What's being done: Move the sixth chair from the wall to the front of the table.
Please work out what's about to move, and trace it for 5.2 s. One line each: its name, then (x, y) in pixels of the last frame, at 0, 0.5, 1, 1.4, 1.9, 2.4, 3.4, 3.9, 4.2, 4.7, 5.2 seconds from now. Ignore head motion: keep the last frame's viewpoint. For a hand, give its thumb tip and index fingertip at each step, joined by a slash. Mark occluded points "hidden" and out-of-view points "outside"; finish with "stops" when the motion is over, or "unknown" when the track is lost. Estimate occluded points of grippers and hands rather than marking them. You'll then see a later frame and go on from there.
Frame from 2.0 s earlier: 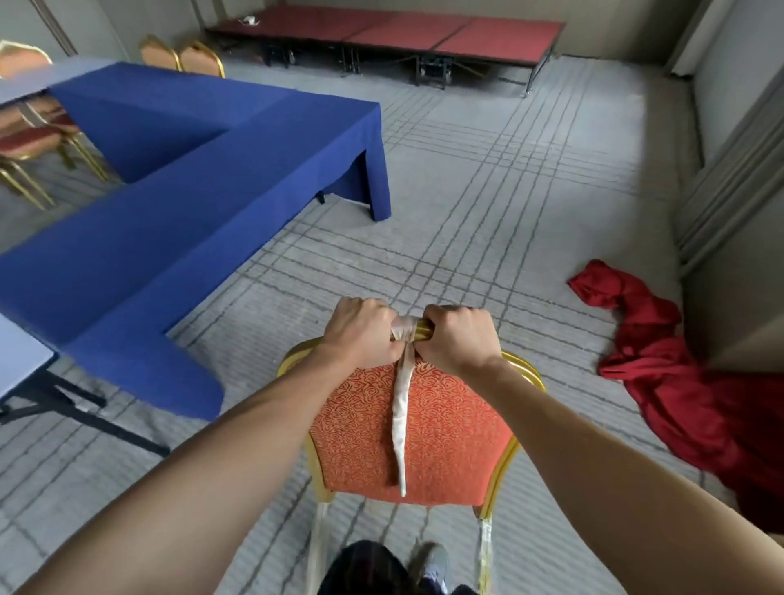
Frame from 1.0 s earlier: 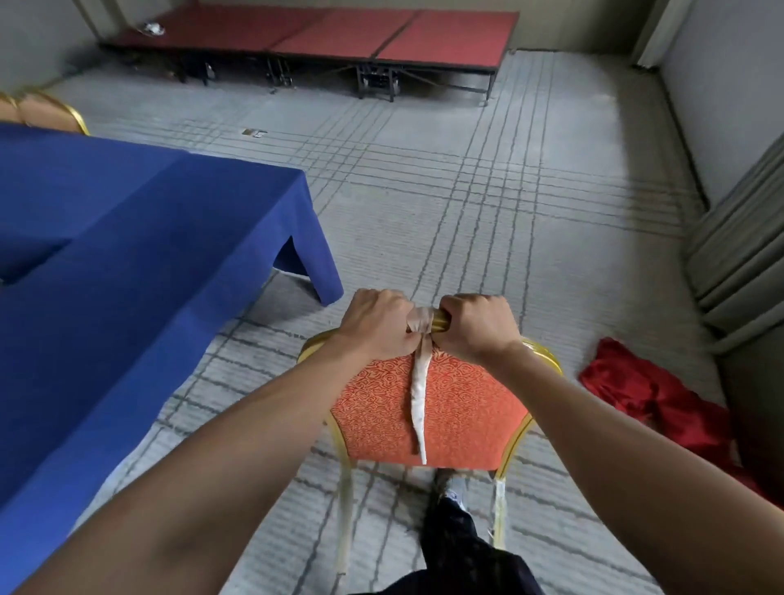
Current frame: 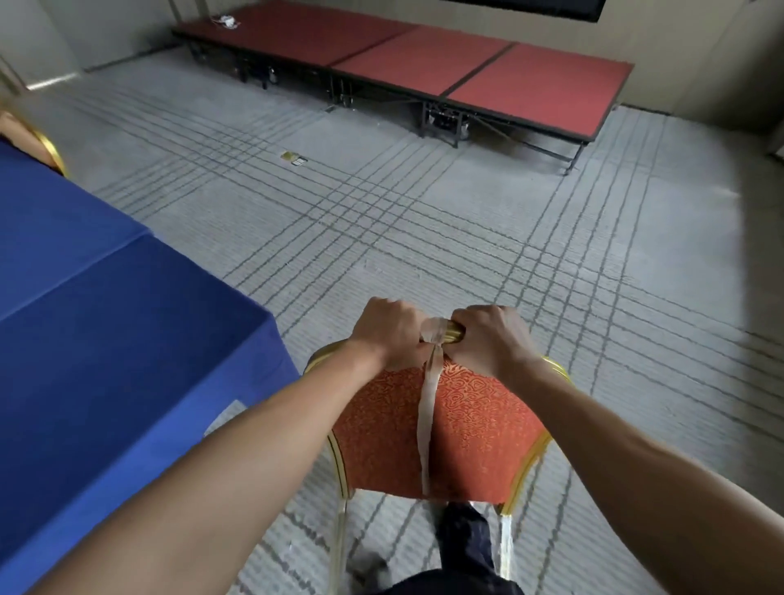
orange banquet chair with gold frame and white ribbon: (435, 427) (438, 235) (356, 157) (293, 128) (221, 104) (160, 96) (76, 96) (107, 105) (123, 110) (150, 111) (158, 116)
left hand: (436, 339)/(408, 336) (413, 192)/(401, 194) (326, 129)/(318, 133) (262, 105)/(255, 109) (189, 94)/(183, 97) (124, 89)/(121, 90) (30, 93)/(31, 93) (95, 107)/(97, 107) (126, 109)/(128, 114) (160, 109)/(160, 115) (165, 111)/(167, 115)
right hand: (452, 339)/(463, 339) (429, 184)/(438, 184) (338, 116)/(346, 114) (270, 98)/(274, 100) (191, 78)/(197, 79) (122, 81)/(125, 80) (25, 88)/(26, 80) (94, 107)/(86, 99) (125, 109)/(118, 112) (159, 108)/(156, 108) (165, 113)/(162, 123)

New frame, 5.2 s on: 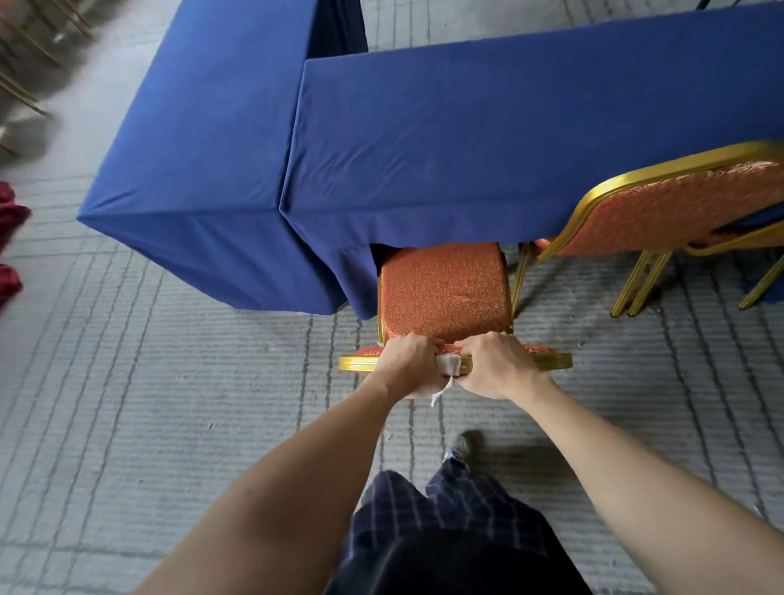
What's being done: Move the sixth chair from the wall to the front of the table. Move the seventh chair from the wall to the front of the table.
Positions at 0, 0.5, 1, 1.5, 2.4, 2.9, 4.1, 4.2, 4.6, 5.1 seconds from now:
orange banquet chair with gold frame and white ribbon: (451, 351) (452, 343) (447, 274) (454, 245) (464, 231) (457, 229) (467, 224) (482, 228) (482, 228) hidden
left hand: (443, 368)/(438, 365) (435, 355)/(430, 351) (432, 264)/(426, 259) (451, 213)/(441, 213) (466, 191)/(457, 189) (457, 190)/(451, 190) (435, 190)/(437, 163) (397, 192)/(401, 164) (158, 263)/(160, 236) outside
right hand: (449, 368)/(455, 358) (455, 355)/(470, 351) (448, 262)/(465, 262) (465, 213)/(481, 211) (476, 186)/(491, 186) (471, 190)/(487, 184) (436, 188)/(441, 167) (399, 186)/(402, 164) (163, 250)/(172, 232) outside

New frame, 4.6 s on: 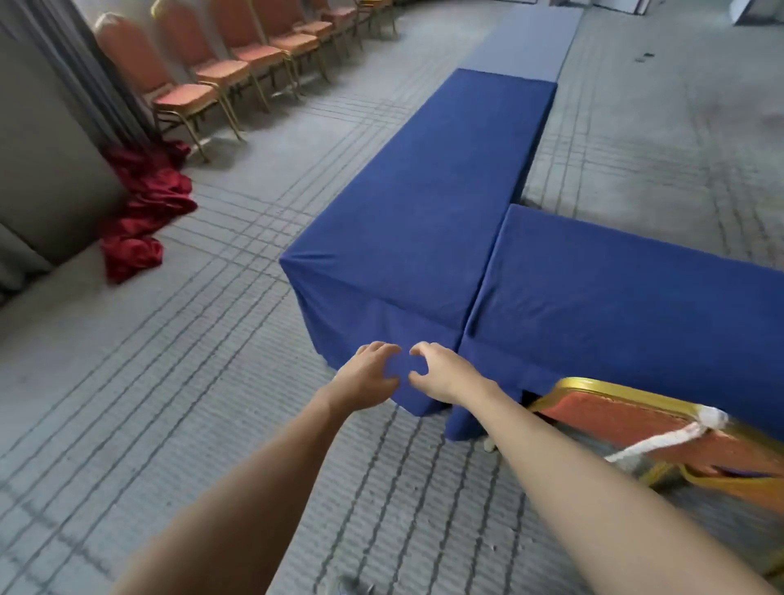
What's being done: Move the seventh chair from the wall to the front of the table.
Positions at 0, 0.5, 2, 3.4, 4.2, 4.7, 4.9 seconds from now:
left hand: (393, 377)/(397, 348) (170, 342)/(173, 323) (118, 102)/(121, 99) (133, 29)/(134, 31) (104, 10)/(104, 12) (97, 8)/(98, 9) (93, 8)/(93, 8)
right hand: (410, 372)/(412, 351) (174, 329)/(182, 308) (125, 102)/(132, 102) (134, 25)/(137, 29) (107, 7)/(110, 12) (97, 5)/(99, 9) (92, 4)/(95, 8)

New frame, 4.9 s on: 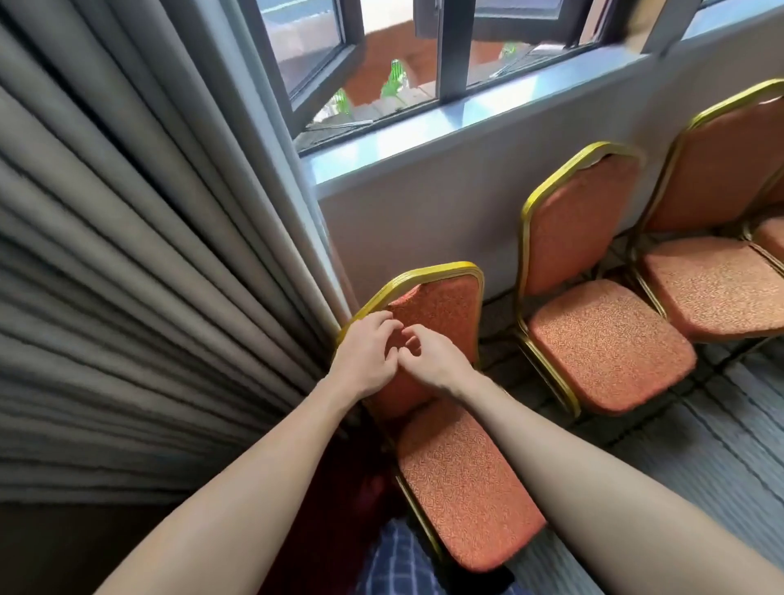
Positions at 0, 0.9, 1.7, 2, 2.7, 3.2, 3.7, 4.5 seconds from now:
orange banquet chair with gold frame: (423, 325) (418, 350) (499, 451) (569, 587) outside outside hidden hidden
left hand: (393, 350)/(398, 326) (379, 293)/(413, 270) (597, 451)/(607, 454) outside unknown
right hand: (399, 349)/(403, 335) (389, 291)/(395, 297) (541, 443)/(584, 449) outside unknown

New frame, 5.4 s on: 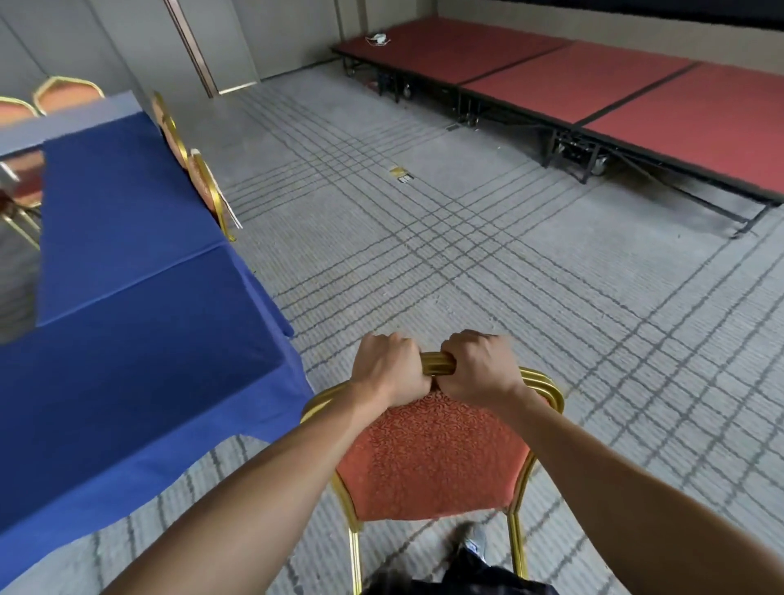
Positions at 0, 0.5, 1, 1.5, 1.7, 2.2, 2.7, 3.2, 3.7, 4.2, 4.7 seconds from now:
orange banquet chair with gold frame: (431, 451) (459, 365) (459, 383) (322, 582) outside outside outside (15, 553) outside outside outside
left hand: (426, 367)/(410, 370) (436, 317)/(425, 323) (431, 333)/(421, 341) (280, 472)/(259, 495) (191, 535)/(170, 552) (17, 579)/outside outside (28, 554)/(22, 548) outside outside outside
right hand: (442, 369)/(454, 370) (457, 315)/(465, 312) (455, 327)/(463, 327) (314, 451)/(320, 448) (238, 507)/(248, 502) (47, 564)/(76, 542) outside (36, 531)/(60, 508) outside outside outside

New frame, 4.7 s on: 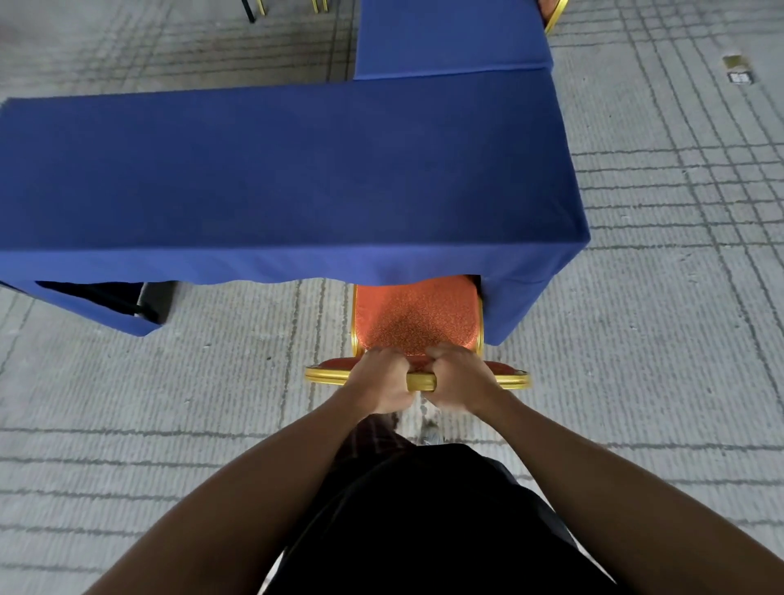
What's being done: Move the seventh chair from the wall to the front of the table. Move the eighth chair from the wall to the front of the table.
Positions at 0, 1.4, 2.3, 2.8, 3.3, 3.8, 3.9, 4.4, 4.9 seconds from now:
orange banquet chair with gold frame: (418, 368) (419, 239) (425, 244) (429, 241) (438, 240) (443, 258) (443, 258) (443, 258) hidden
left hand: (404, 387)/(403, 384) (398, 255)/(404, 256) (376, 252)/(381, 241) (377, 249)/(381, 244) (394, 254)/(395, 243) (356, 272)/(364, 255) (317, 289)/(322, 269) outside outside
right hand: (422, 384)/(426, 383) (421, 254)/(428, 254) (475, 270)/(469, 252) (483, 260)/(479, 252) (494, 255)/(495, 250) (381, 272)/(377, 240) (346, 284)/(339, 255) outside outside

